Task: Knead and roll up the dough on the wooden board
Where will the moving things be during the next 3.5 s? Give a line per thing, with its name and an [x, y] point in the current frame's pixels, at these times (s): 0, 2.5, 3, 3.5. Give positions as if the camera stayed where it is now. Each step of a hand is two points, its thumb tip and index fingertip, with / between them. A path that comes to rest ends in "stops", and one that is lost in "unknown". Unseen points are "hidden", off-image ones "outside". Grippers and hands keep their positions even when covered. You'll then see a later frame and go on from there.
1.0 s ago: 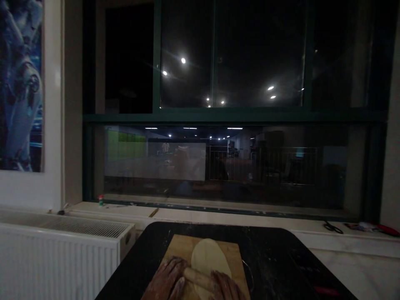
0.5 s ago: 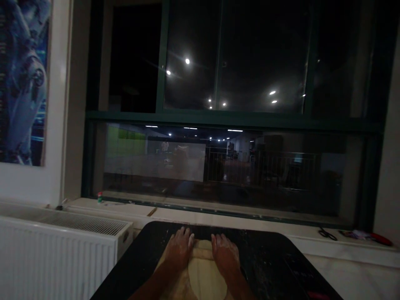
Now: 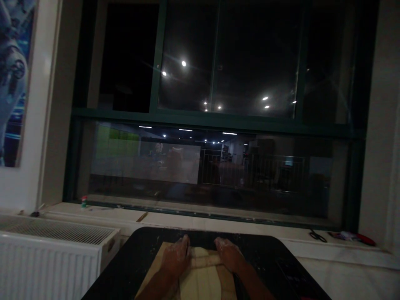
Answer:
wooden rolling pin: [204, 261] [214, 283] [214, 299] [210, 273]
left hand: [187, 247]/[190, 242] [198, 271]/[207, 254] [196, 292]/[208, 272] [195, 264]/[199, 249]
right hand: [221, 245]/[215, 243] [228, 268]/[223, 254] [226, 289]/[221, 273] [212, 247]/[210, 242]

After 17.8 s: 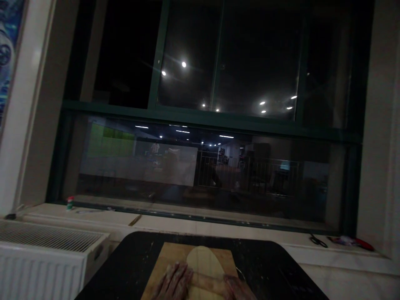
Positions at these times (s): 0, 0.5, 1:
wooden rolling pin: [208, 283] [203, 249] [203, 252]
left hand: [183, 292]/[190, 271] [188, 242]/[192, 238] [187, 244]/[191, 242]

